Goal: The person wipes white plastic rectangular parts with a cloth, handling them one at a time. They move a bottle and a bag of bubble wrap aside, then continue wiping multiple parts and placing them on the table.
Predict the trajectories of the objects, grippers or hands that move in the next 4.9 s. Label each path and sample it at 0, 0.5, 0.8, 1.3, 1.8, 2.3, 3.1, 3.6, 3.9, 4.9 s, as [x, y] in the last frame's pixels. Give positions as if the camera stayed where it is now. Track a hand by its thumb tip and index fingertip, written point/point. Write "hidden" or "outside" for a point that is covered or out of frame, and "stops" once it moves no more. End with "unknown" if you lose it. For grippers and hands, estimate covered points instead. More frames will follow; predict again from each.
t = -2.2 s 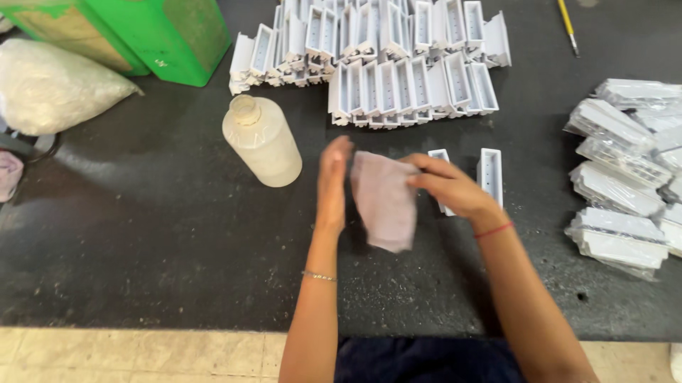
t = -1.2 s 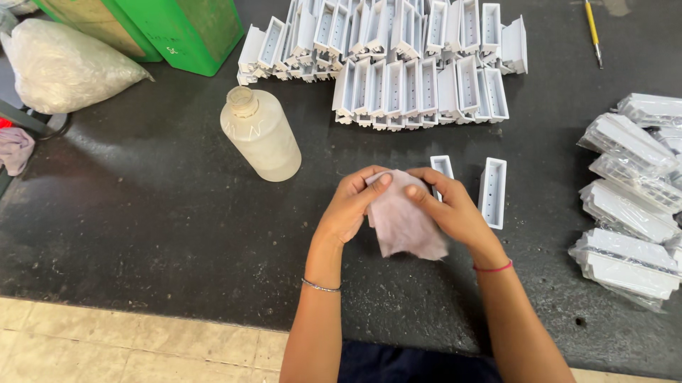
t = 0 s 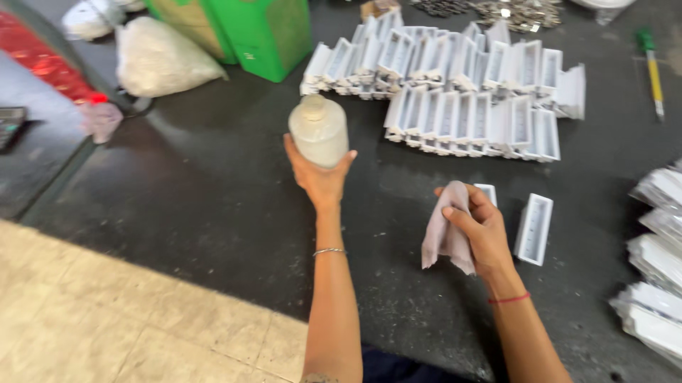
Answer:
pale pink cloth: [445, 229] [461, 215] [454, 228] [430, 239] [465, 238] [509, 230] [594, 253] [520, 259] [495, 241] [466, 209]
translucent plastic bottle: [319, 132] [406, 182] [406, 194] [392, 171] [420, 195] [331, 164] [310, 161] stops
white rectangular plastic part: [486, 198] [486, 198] [486, 198] [486, 198] [486, 198] [486, 198] [473, 222] [426, 229] [430, 223] [428, 221]
left hand: [354, 153]/[287, 135] [396, 206]/[382, 160] [389, 215]/[389, 170] [396, 178]/[434, 152] [394, 222]/[407, 167] [362, 186]/[305, 156] [472, 228]/[461, 207] [425, 227]/[427, 211] [443, 238]/[444, 213] [438, 234]/[441, 211]
right hand: [448, 211]/[446, 191] [473, 215]/[472, 187] [453, 219]/[453, 195] [434, 219]/[428, 200] [477, 215]/[467, 197] [511, 207]/[501, 186] [625, 228]/[597, 217] [523, 234]/[516, 222] [492, 221]/[486, 208] [471, 228]/[462, 212]

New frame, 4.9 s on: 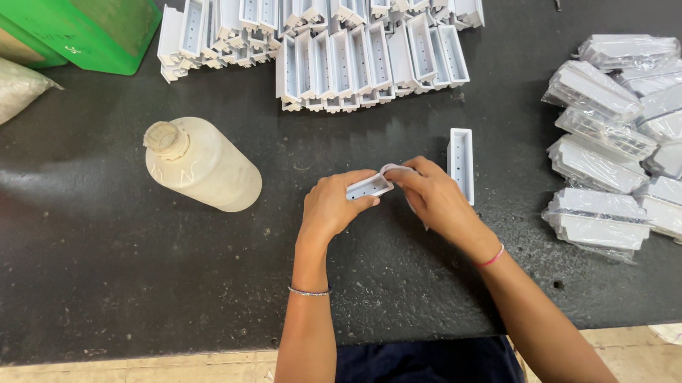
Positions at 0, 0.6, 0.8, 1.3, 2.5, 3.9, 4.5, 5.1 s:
pale pink cloth: [394, 169] [388, 172] [393, 176] [394, 179] [420, 175] [407, 189] [371, 180] [386, 238]
white rectangular plastic part: [362, 189] [361, 190] [363, 187] [362, 188] [361, 169] [383, 190] [370, 175] [347, 172]
left hand: [375, 202]/[372, 174] [375, 201]/[371, 174] [376, 201]/[372, 176] [376, 202]/[372, 176] [381, 169]/[349, 168] [371, 160]/[391, 158] [353, 149]/[371, 147] [324, 143]/[351, 148]
right hand: [404, 187]/[390, 174] [402, 189]/[388, 177] [403, 190]/[389, 179] [402, 189]/[389, 179] [423, 147]/[415, 132] [407, 168]/[404, 144] [382, 188]/[364, 168] [389, 240]/[370, 220]

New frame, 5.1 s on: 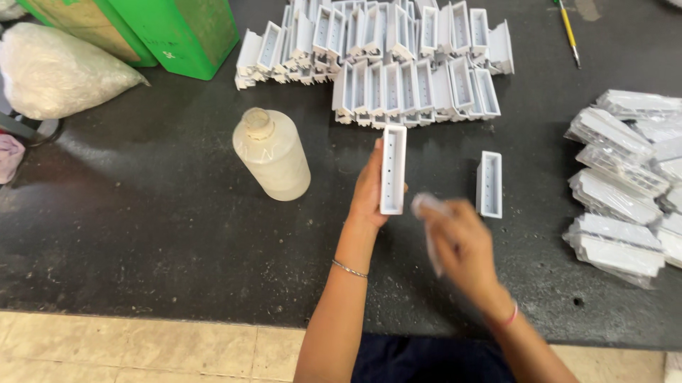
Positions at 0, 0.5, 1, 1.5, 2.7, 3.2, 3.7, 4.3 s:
pale pink cloth: [429, 223] [425, 175] [405, 221] [403, 227] [464, 189] [475, 190] [425, 209] [408, 210]
white rectangular plastic part: [393, 170] [396, 178] [388, 170] [376, 171] [395, 178] [395, 182] [397, 183] [391, 178]
left hand: [377, 143]/[398, 152] [383, 148]/[404, 162] [372, 145]/[394, 157] [346, 155]/[371, 151] [382, 152]/[411, 150] [391, 169]/[381, 154] [394, 168]/[384, 154] [384, 166]/[378, 152]
right hand: [431, 227]/[417, 206] [431, 175]/[413, 157] [407, 221]/[395, 204] [406, 229]/[396, 202] [471, 179]/[471, 159] [485, 174]/[487, 156] [424, 206]/[414, 191] [424, 224]/[407, 211]

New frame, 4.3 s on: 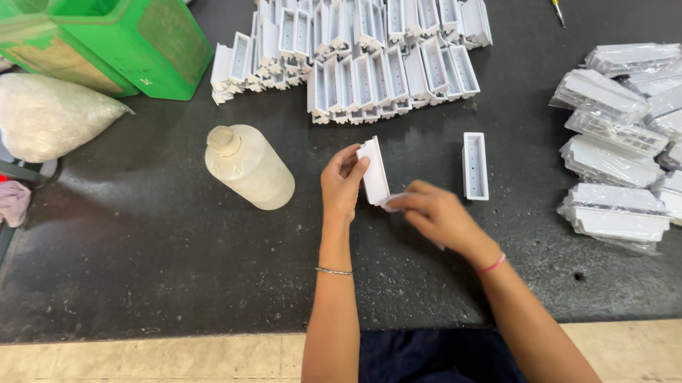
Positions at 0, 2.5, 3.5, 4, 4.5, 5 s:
pale pink cloth: [392, 202] [525, 161] [484, 152] [453, 147] [452, 147] [422, 179]
white rectangular plastic part: [374, 171] [358, 175] stops
white rectangular plastic part: [475, 166] [475, 166] [457, 161] [409, 154] [418, 159] [400, 154]
left hand: [367, 161]/[360, 147] outside/[363, 318] [410, 147]/[425, 151] [391, 133]/[416, 139] [402, 137]/[422, 155] [380, 135]/[402, 142]
right hand: [410, 215]/[391, 204] [546, 150]/[555, 130] [465, 158]/[489, 128] [456, 139]/[449, 119] [449, 138]/[441, 122] [434, 197]/[416, 180]

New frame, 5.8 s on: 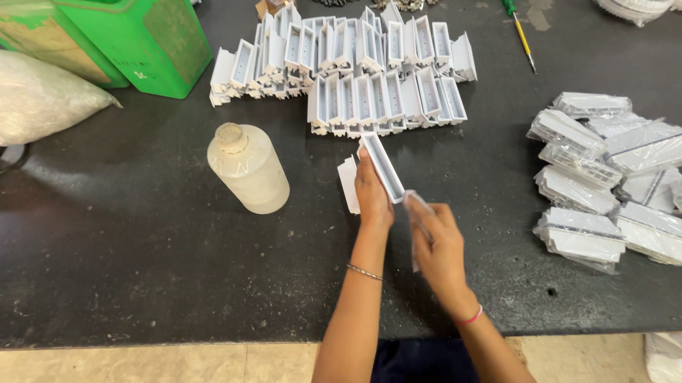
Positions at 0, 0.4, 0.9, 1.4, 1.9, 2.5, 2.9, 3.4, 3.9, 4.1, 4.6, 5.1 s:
pale pink cloth: [413, 221] [442, 192] [437, 161] [440, 159] [438, 164] [441, 161] [441, 163] [452, 180] [429, 166] [415, 213] [460, 167] [450, 207]
white rectangular plastic part: [382, 167] [400, 172] [412, 181] [417, 183] [417, 184] [419, 185] [419, 186] [415, 182] [419, 186] [416, 179] [417, 183] [397, 170]
left hand: [362, 154]/[382, 155] [380, 151]/[399, 156] [401, 158]/[414, 165] [405, 160]/[417, 163] [406, 161]/[421, 164] [407, 160]/[422, 163] [406, 161]/[422, 163] [395, 158]/[419, 153] [405, 157]/[424, 157] [401, 156]/[420, 161] [406, 155]/[425, 169] [380, 147]/[402, 159]
right hand: [414, 222]/[407, 198] [444, 192]/[439, 168] [439, 179]/[435, 143] [441, 179]/[440, 144] [440, 180]/[437, 146] [443, 179]/[442, 142] [442, 179]/[441, 144] [459, 179]/[457, 149] [440, 186]/[424, 167] [431, 229]/[407, 215] [466, 184]/[452, 165] [457, 223]/[443, 200]

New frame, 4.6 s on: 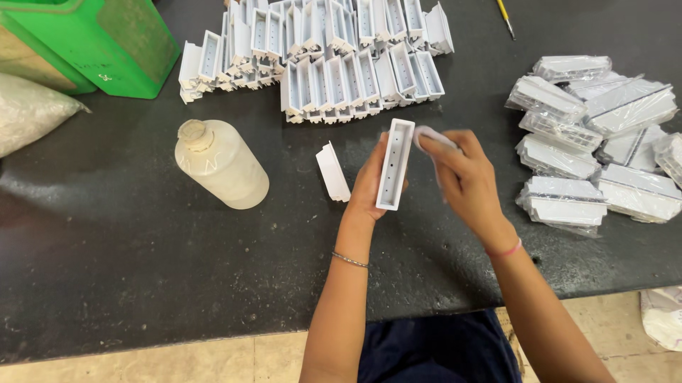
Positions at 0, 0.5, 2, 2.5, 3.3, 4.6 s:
pale pink cloth: [432, 144] [427, 185] [412, 132] [420, 131] [432, 212] [401, 248]
white rectangular plastic part: [395, 164] [374, 152] [400, 166] [399, 165] [387, 160] [373, 153]
left hand: [380, 136]/[402, 149] [354, 130]/[378, 140] [385, 137]/[406, 133] [394, 137]/[399, 151] [368, 136]/[394, 142] [349, 134]/[370, 138]
right hand: [439, 160]/[423, 142] [435, 201]/[419, 178] [417, 154]/[407, 125] [424, 151]/[410, 126] [439, 208]/[422, 194] [381, 215]/[377, 218]

